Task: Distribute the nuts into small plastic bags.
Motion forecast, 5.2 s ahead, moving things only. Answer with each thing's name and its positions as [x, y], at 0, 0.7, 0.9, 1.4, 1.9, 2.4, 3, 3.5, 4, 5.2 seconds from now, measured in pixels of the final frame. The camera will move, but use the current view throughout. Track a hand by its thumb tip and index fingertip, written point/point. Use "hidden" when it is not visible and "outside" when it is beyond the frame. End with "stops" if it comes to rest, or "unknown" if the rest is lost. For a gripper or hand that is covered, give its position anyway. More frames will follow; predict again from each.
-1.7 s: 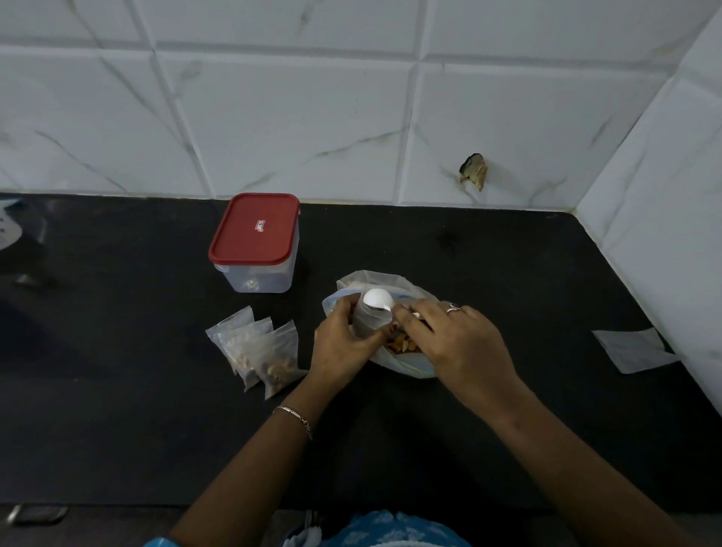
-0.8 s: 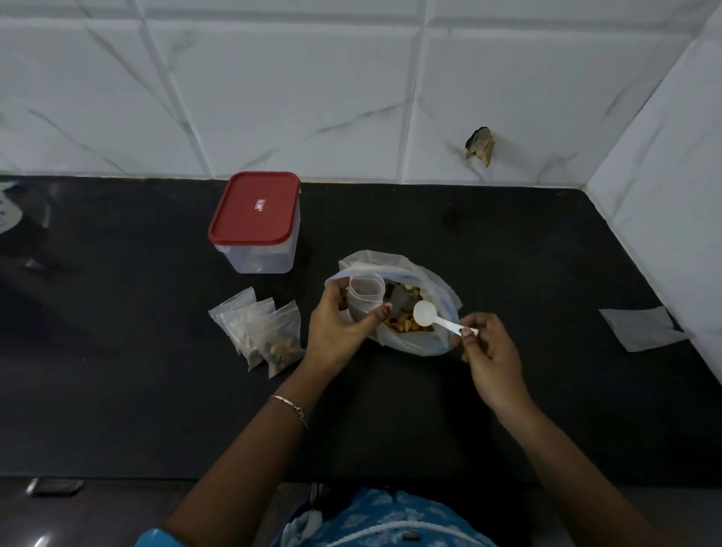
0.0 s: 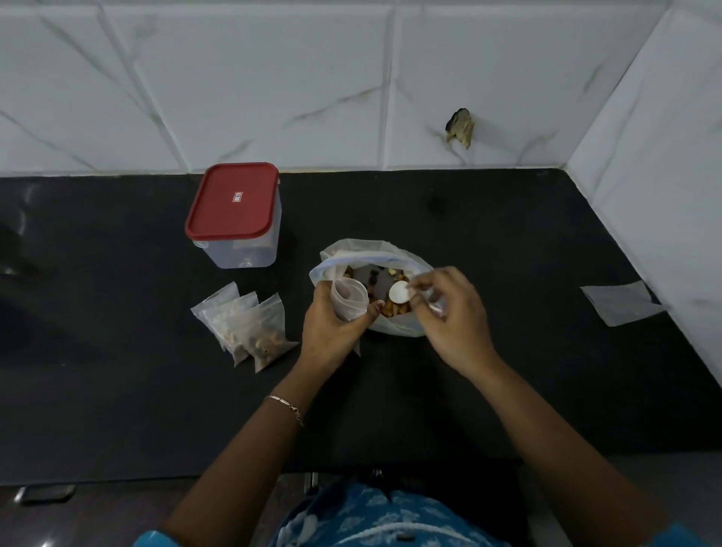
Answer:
small clear zip bag: [350, 305] [348, 273] [339, 270] [338, 265] [340, 260] [352, 257] [347, 250] [292, 327] [286, 333] [280, 335]
small clear zip bag: [622, 302] [622, 302] [622, 302] [622, 302] [622, 302] [622, 302] [622, 302] [622, 302] [622, 302] [647, 295]
left hand: [381, 303]/[353, 284] [360, 300]/[342, 262] [348, 295]/[338, 259] [313, 246]/[320, 242] [324, 241]/[329, 235] [336, 240]/[340, 234] [313, 233]/[320, 236] [255, 317]/[262, 324] [254, 324]/[249, 315] [531, 301]/[531, 286]
right hand: [409, 295]/[408, 287] [373, 254]/[364, 236] [364, 250]/[375, 221] [362, 243]/[362, 227] [362, 235]/[360, 235] [351, 234]/[351, 228] [372, 222]/[372, 225] [309, 297]/[310, 307] [309, 300]/[302, 295] [611, 317]/[609, 318]

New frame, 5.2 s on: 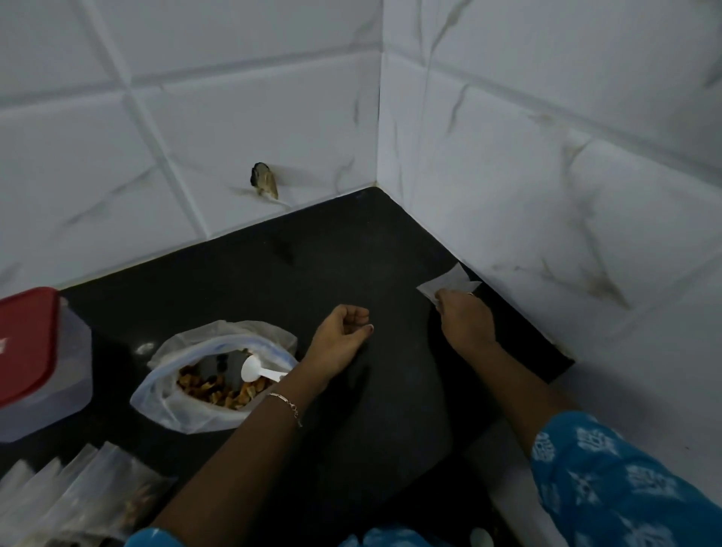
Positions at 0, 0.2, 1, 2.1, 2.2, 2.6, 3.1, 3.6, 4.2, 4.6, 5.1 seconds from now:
white plastic measuring spoon: [266, 372] [266, 372] [266, 372] [266, 372] [266, 372] [266, 372] [266, 372] [266, 372] [256, 378] [219, 367] [216, 374]
small clear zip bag: [448, 286] [449, 284] [238, 347] outside outside hidden outside outside [11, 529] outside outside
left hand: [371, 326]/[368, 311] [375, 326]/[371, 311] [294, 312]/[304, 315] [124, 400]/[132, 404] [112, 409]/[118, 414] [113, 422]/[117, 430] [172, 456]/[119, 382] [186, 424]/[168, 398] [198, 424]/[175, 398] [176, 397]/[162, 385] [164, 404]/[145, 390]
right hand: [444, 306]/[444, 306] [447, 301]/[443, 302] [305, 328]/[301, 317] [158, 394]/[148, 386] [168, 387]/[161, 382] [157, 397]/[143, 400] [142, 433]/[162, 390] [241, 360]/[242, 356] [274, 383]/[273, 371] [225, 369]/[222, 368] [226, 361]/[202, 368]

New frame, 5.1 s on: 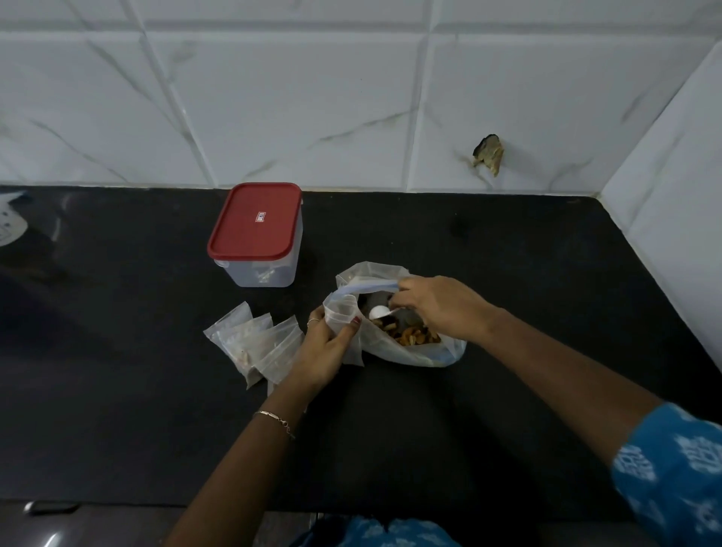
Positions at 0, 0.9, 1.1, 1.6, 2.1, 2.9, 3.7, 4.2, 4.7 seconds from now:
white plastic measuring spoon: [389, 311] [419, 338] [419, 343] [423, 330] [421, 323] [421, 328] [426, 301] [409, 301] [388, 320]
small clear zip bag: [343, 320] [364, 358] [366, 360] [382, 361] [374, 356] [385, 355] [392, 322] [393, 313] [374, 327]
left hand: [357, 316]/[339, 296] [379, 349]/[379, 338] [381, 352]/[381, 336] [400, 353]/[398, 332] [382, 354]/[370, 334] [408, 352]/[384, 315] [407, 319]/[395, 291] [421, 313]/[390, 279] [395, 322]/[374, 293]
right hand: [411, 306]/[387, 301] [441, 330]/[422, 331] [440, 335]/[424, 330] [440, 327]/[423, 325] [443, 319]/[427, 321] [442, 323]/[426, 322] [451, 296]/[433, 301] [419, 290]/[403, 287] [417, 319]/[399, 319]

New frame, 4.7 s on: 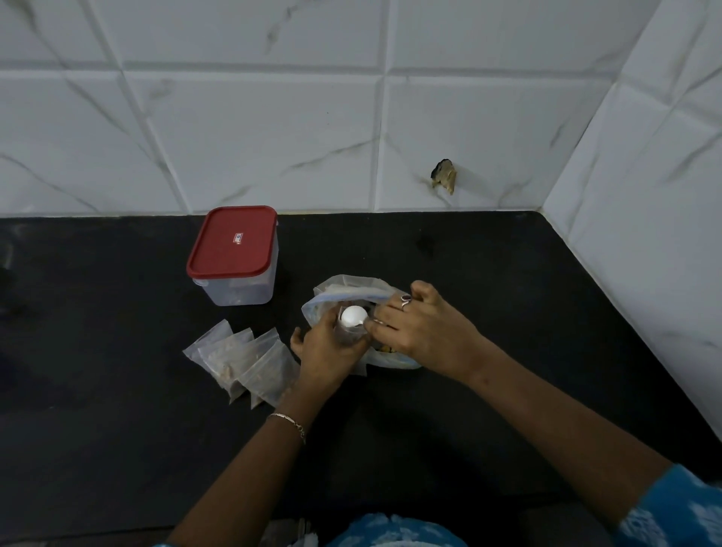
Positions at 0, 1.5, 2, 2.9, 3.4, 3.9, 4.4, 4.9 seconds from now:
white plastic measuring spoon: [364, 320] [406, 346] [382, 357] [400, 341] [403, 339] [410, 318] [405, 310] [375, 318]
small clear zip bag: [352, 333] [357, 363] [363, 367] [372, 373] [372, 371] [364, 346] [370, 331] [363, 329]
left hand: [371, 326]/[349, 301] [365, 373]/[357, 353] [369, 367]/[365, 346] [381, 375]/[380, 352] [380, 376]/[378, 352] [381, 352]/[370, 325] [388, 337]/[375, 306] [390, 328]/[377, 308]
right hand: [390, 317]/[374, 320] [419, 341]/[406, 333] [395, 362]/[384, 350] [421, 342]/[404, 337] [421, 344]/[408, 341] [436, 326]/[418, 322] [434, 312]/[413, 310] [401, 333]/[382, 317]

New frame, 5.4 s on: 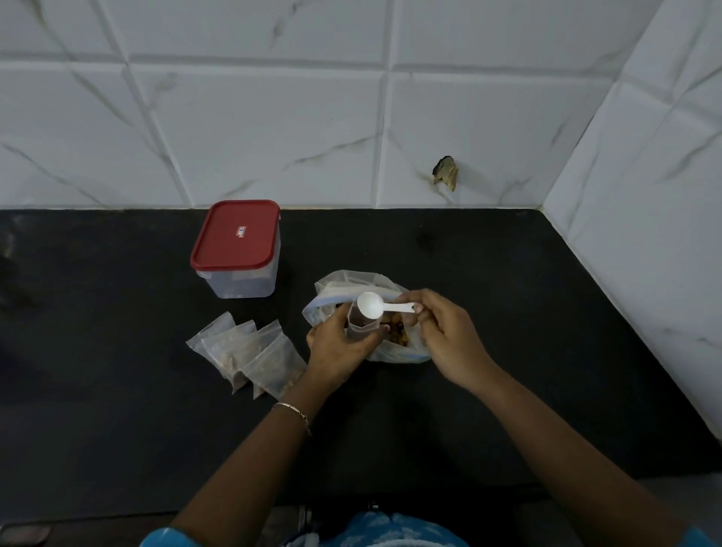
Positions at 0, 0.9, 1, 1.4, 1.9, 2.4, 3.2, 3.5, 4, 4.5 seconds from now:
white plastic measuring spoon: [388, 307] [419, 335] [419, 332] [410, 337] stops
small clear zip bag: [362, 324] [371, 341] [370, 341] [373, 334] [362, 316] [342, 305] [339, 289] [342, 285] [355, 284] [358, 287]
left hand: [389, 327]/[376, 299] [391, 345]/[373, 330] [386, 348]/[371, 329] [386, 340]/[372, 318] [368, 340]/[359, 307] [317, 288]/[321, 280] [313, 272]/[320, 268] [320, 272]/[326, 267] [339, 271]/[342, 269] [349, 278]/[349, 270]
right hand: [419, 306]/[395, 302] [435, 339]/[444, 342] [434, 335]/[443, 339] [381, 336]/[376, 323] [380, 296]/[377, 288] [365, 281]/[369, 265] [366, 267]/[363, 266] [366, 266]/[365, 265] [365, 268]/[364, 268] [356, 278]/[356, 275]

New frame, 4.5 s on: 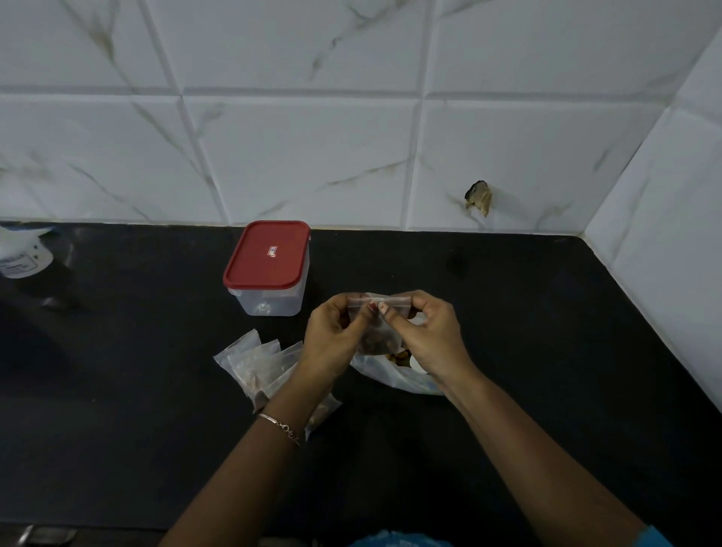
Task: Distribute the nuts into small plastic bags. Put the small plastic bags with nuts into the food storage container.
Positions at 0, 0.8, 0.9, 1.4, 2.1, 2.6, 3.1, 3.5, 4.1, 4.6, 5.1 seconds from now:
white plastic measuring spoon: [419, 365] [419, 365] [419, 365] [419, 365] [444, 374] [488, 372] [521, 368] [524, 380] stops
small clear zip bag: [380, 325] [351, 357] [341, 368] [322, 397] stops
large zip bag of nuts with blue seal: [396, 356] [396, 356] [396, 356] [396, 356] [396, 356] [396, 356] [396, 356] [404, 344] [406, 308] [407, 279] [407, 302]
left hand: [373, 305]/[374, 297] [325, 341]/[330, 344] [315, 353]/[323, 357] [299, 383]/[297, 386] [396, 357]/[395, 348] [425, 349]/[425, 339] [423, 342]/[421, 334] [362, 339]/[333, 306] [347, 280]/[344, 287] [341, 251]/[350, 258] [335, 277]/[339, 273]
right hand: [381, 305]/[382, 303] [372, 328]/[367, 330] [364, 337]/[356, 339] [344, 352]/[339, 359] [458, 380]/[460, 367] [484, 395]/[489, 389] [513, 380]/[524, 388] [438, 372]/[452, 361] [466, 289]/[458, 289] [475, 255]/[469, 246] [483, 269]/[477, 258]

